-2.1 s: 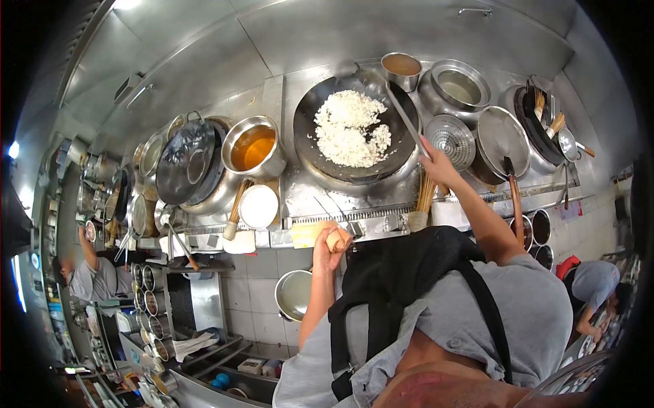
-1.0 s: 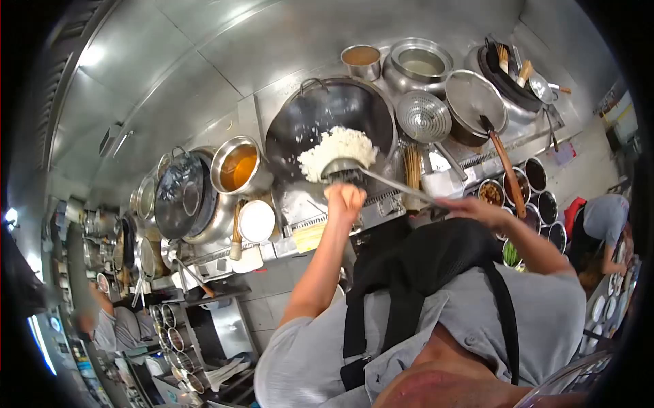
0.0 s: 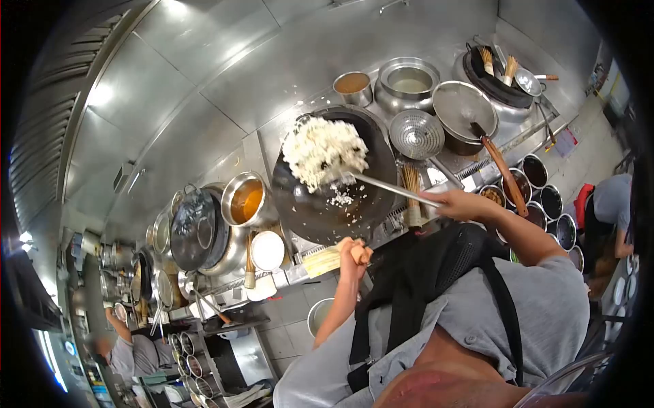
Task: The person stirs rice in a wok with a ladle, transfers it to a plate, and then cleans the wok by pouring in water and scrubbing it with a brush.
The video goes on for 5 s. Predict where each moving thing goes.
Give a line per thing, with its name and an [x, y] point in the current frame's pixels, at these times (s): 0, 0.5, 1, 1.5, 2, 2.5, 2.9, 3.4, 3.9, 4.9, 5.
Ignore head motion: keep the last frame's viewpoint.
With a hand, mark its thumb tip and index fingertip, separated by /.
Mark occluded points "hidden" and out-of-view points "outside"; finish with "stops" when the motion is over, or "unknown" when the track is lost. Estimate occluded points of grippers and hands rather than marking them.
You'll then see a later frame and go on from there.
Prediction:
black wok: [334, 175] [331, 173] [329, 169] [331, 169] [331, 164] [323, 171] [327, 164] [328, 163] [339, 167] [343, 187] [345, 212]
steel ladle with wooden handle: [386, 187] [374, 188] [370, 180] [366, 177] [392, 197] [380, 206] [363, 179] [391, 165] [401, 182] [417, 181] [413, 192]
orange cloth: [359, 253] [362, 245] [362, 229] [360, 231] [351, 225] [341, 236] [348, 231] [340, 225] [345, 234] [371, 245] [377, 269]
white fried rice: [323, 151] [317, 154] [320, 154] [321, 153] [334, 180] [318, 182] [314, 151] [320, 166] [355, 175] [357, 199] [361, 225]
left hand: [348, 233]/[351, 243] [351, 230]/[357, 237] [351, 217]/[356, 226] [354, 219]/[359, 227] [342, 211]/[343, 224] [338, 224]/[339, 225] [342, 218]/[345, 224] [336, 215]/[339, 215] [343, 222]/[345, 222] [364, 234]/[367, 234] [374, 261]/[372, 259]
right hand: [436, 209]/[418, 190] [423, 215]/[407, 195] [418, 206]/[404, 190] [406, 202]/[392, 183] [458, 216]/[440, 200] [443, 242]/[424, 216] [404, 212]/[392, 191] [408, 196]/[409, 178] [416, 179]/[408, 187] [446, 175]/[434, 185] [449, 179]/[436, 190]

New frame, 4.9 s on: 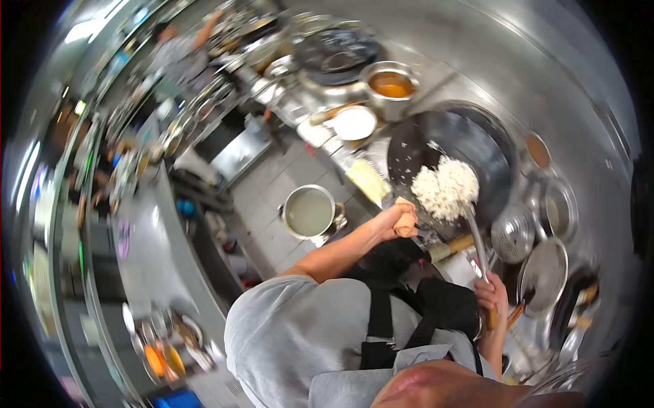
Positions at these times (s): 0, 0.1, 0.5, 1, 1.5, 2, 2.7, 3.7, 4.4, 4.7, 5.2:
black wok: [450, 171] [428, 182] [276, 216] [178, 291] [155, 301] [145, 263] [136, 246] [137, 253] [139, 269] stops
steel ladle with wooden handle: [478, 245] [469, 243] [342, 235] [196, 286] [179, 281] [180, 244] [148, 220] [129, 182] [140, 210] [143, 210] [142, 185]
orange cloth: [405, 218] [384, 233] [284, 288] [222, 336] [199, 333] [175, 288] [160, 260] [160, 251] [163, 254] stops
white plate: hidden hidden hidden hidden hidden hidden hidden [108, 210] [132, 234] [135, 234] [131, 214]
white fried rice: [446, 189] [425, 200] [275, 237] [176, 301] [158, 302] [153, 261] [135, 238] [139, 245] [140, 257] stops
left hand: [412, 208]/[414, 211] [391, 227]/[392, 224] [283, 281]/[286, 280] [212, 331]/[218, 327] [191, 329]/[193, 327] [169, 288]/[172, 288] [154, 260]/[155, 261] [156, 251]/[159, 251] [159, 257]/[161, 258] stops
right hand: [491, 273]/[478, 263] [489, 277]/[476, 266] [381, 252]/[368, 245] [210, 282]/[208, 286] [191, 261]/[199, 273] [221, 205]/[221, 198] [152, 206]/[158, 216] [133, 171]/[133, 179] [142, 199]/[146, 207] [147, 200]/[148, 205] [145, 173]/[147, 179]

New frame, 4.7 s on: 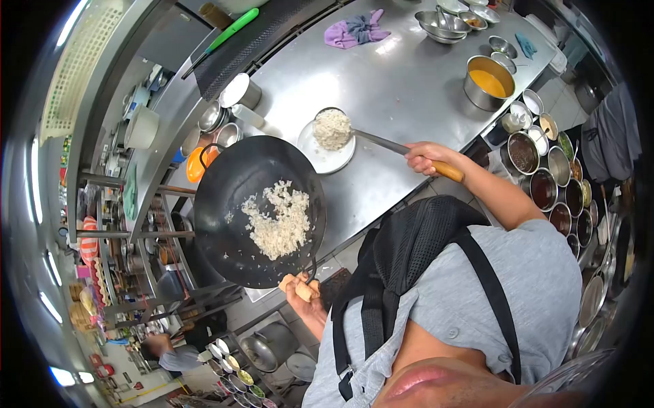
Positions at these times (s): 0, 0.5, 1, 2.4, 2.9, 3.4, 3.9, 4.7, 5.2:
black wok: [261, 211] [269, 206] [274, 183] [298, 115] [297, 94] [302, 103] [297, 94] [298, 103] [297, 105]
steel ladle with wooden handle: [386, 144] [440, 141] [419, 151] [374, 159] [425, 143] [375, 129] [408, 123] [392, 140] [373, 144]
orange cloth: [300, 289] [302, 285] [293, 261] [298, 189] [304, 158] [303, 180] [303, 163] [303, 176] [299, 177]
white plate: [327, 147] [365, 129] [379, 137] stops
white fried rice: [278, 220] [285, 217] [288, 199] [323, 132] [379, 137] stops
left hand: [293, 278]/[293, 279] [293, 275]/[296, 276] [286, 252]/[288, 249] [294, 177]/[295, 174] [298, 147]/[303, 146] [296, 168]/[299, 166] [296, 152]/[297, 149] [295, 162]/[300, 161] [294, 165]/[295, 163]
right hand: [409, 157]/[400, 154] [467, 159]/[456, 151] [442, 188]/[440, 163] [420, 199]/[406, 176] [476, 181]/[458, 159] [416, 170]/[405, 146] [460, 163]/[443, 139] [428, 211]/[429, 186] [414, 193]/[409, 170]

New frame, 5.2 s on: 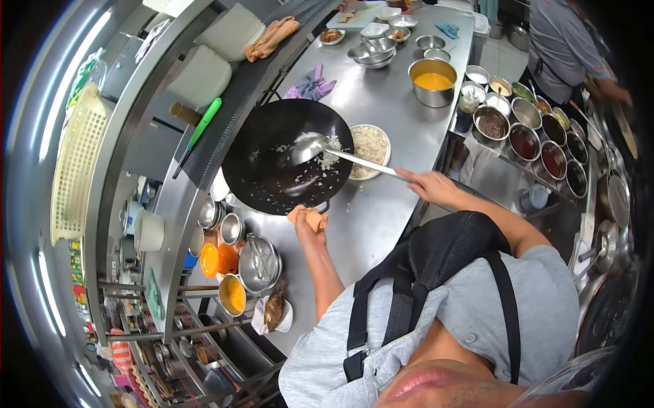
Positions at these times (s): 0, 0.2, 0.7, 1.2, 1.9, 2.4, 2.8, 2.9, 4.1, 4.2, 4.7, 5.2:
black wok: [288, 156] [286, 153] [282, 161] [276, 171] [269, 158] [272, 154] [296, 148] [313, 147] outside outside outside outside
steel ladle with wooden handle: [362, 162] [364, 152] [378, 144] [379, 163] [415, 154] [380, 153] [397, 173] [408, 179] outside outside hidden hidden
orange cloth: [312, 218] [308, 219] [305, 222] [304, 231] [299, 213] [299, 206] [311, 214] [321, 221] outside outside outside outside
left hand: [303, 208]/[304, 207] [298, 208]/[299, 207] [295, 211]/[298, 210] [294, 222]/[296, 221] [292, 206]/[294, 207] [291, 197]/[292, 197] [302, 203]/[303, 201] [313, 208]/[314, 206] outside outside outside outside
right hand: [413, 186]/[399, 168] [408, 166]/[392, 152] [421, 154]/[403, 142] [426, 195]/[415, 174] [442, 162]/[434, 159] [434, 169]/[411, 155] [442, 239]/[444, 215] [447, 251]/[451, 233] outside outside outside unknown

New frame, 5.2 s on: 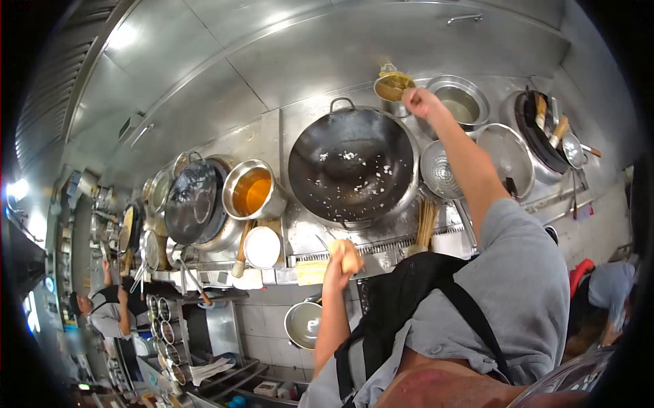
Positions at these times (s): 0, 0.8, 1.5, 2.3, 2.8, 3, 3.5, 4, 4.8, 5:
steel ladle with wooden handle: [400, 90] [449, 75] [482, 110] [445, 168] [412, 212] [449, 151] [472, 126] [468, 133] [340, 238] [334, 232]
orange cloth: [347, 257] [345, 230] [382, 242] [375, 254] [371, 255] [373, 254] [380, 247] [377, 251] [322, 269] [313, 259]
left hand: [341, 247]/[348, 245] [363, 231]/[346, 221] [386, 249]/[380, 237] [377, 259]/[371, 249] [373, 261]/[367, 251] [377, 259]/[370, 250] [388, 257]/[378, 243] [383, 265]/[377, 248] [305, 254]/[335, 258] [298, 245]/[323, 250]
right hand: [409, 94]/[412, 95] [481, 111]/[468, 92] [482, 134]/[483, 137] [477, 188]/[466, 186] [442, 270]/[436, 260] [472, 210]/[473, 206] [481, 131]/[476, 131] [492, 146]/[480, 144] [402, 258]/[413, 242] [410, 261]/[426, 244]

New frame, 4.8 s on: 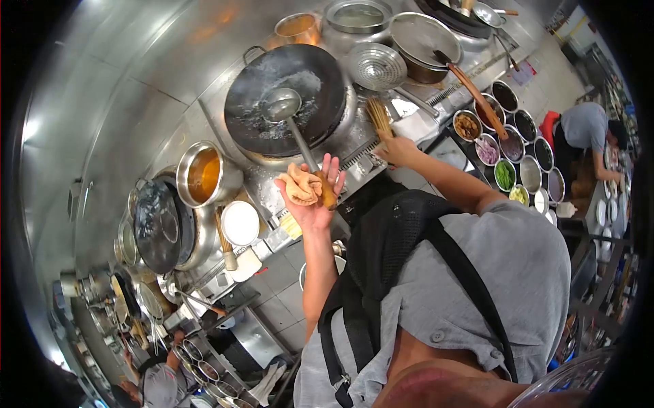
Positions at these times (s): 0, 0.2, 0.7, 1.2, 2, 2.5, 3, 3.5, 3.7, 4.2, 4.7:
steel ladle with wooden handle: [301, 145] [294, 145] [290, 139] [294, 154] [287, 157] [288, 149] [296, 148] [293, 146] [294, 143] stops
orange cloth: [300, 186] [287, 183] [283, 173] [293, 187] [292, 185] [301, 173] [295, 184] [293, 184] [293, 182] [320, 192] [324, 191]
bamboo wok brush: [381, 126] [382, 130] [329, 57] [290, 101] [294, 86] [299, 100] [281, 93] [289, 95] [289, 66] [294, 81] [305, 78]
left hand: [276, 181]/[307, 166] [266, 180]/[291, 167] [262, 166]/[287, 156] [271, 187]/[292, 175] [273, 177]/[296, 175] [286, 163]/[303, 165] [275, 180]/[296, 171] [270, 179]/[294, 173] [281, 175]/[300, 174] [334, 195]/[312, 185] [329, 185]/[322, 180]
right hand: [374, 154]/[377, 136] [383, 157]/[390, 136] [357, 94]/[350, 62] [305, 92]/[288, 91] [314, 87]/[300, 82] [317, 92]/[307, 89] [307, 90]/[291, 90] [317, 89]/[305, 89] [314, 69]/[305, 61] [311, 82]/[300, 72] [324, 79]/[310, 71]

